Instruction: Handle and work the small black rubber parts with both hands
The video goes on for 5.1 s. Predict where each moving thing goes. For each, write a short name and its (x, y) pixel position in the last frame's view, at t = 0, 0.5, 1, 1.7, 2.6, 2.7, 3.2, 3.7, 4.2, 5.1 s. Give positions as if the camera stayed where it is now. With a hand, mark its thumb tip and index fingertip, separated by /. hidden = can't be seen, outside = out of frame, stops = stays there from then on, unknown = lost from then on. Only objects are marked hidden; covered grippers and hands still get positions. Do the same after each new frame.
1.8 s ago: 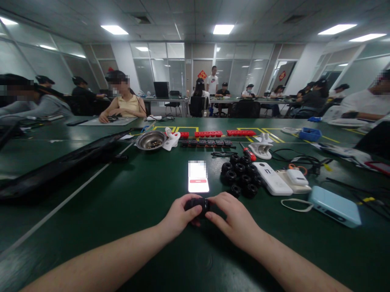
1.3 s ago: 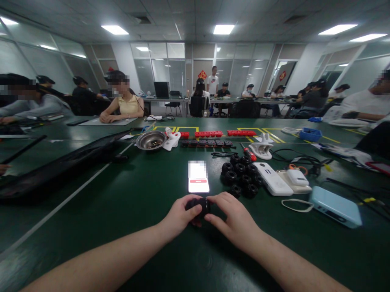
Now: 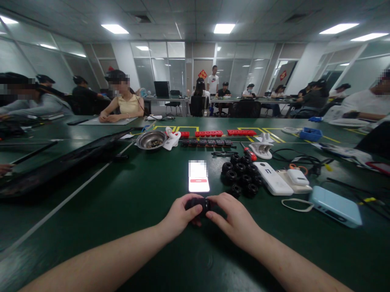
left hand: (204, 204)/(204, 201) (203, 203)/(204, 200) (203, 201)/(204, 200) (207, 212)/(207, 197) (206, 208)/(205, 200) stops

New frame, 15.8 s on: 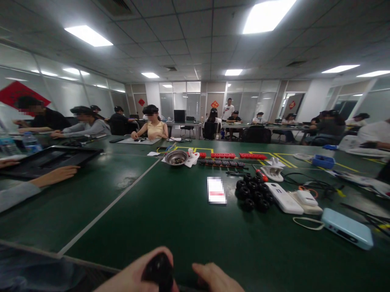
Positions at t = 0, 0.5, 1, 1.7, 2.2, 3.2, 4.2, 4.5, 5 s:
black rubber toy wheel: (247, 178) (247, 178) (247, 178) (230, 177) (234, 214) (216, 212) (218, 209) (215, 206) (215, 205)

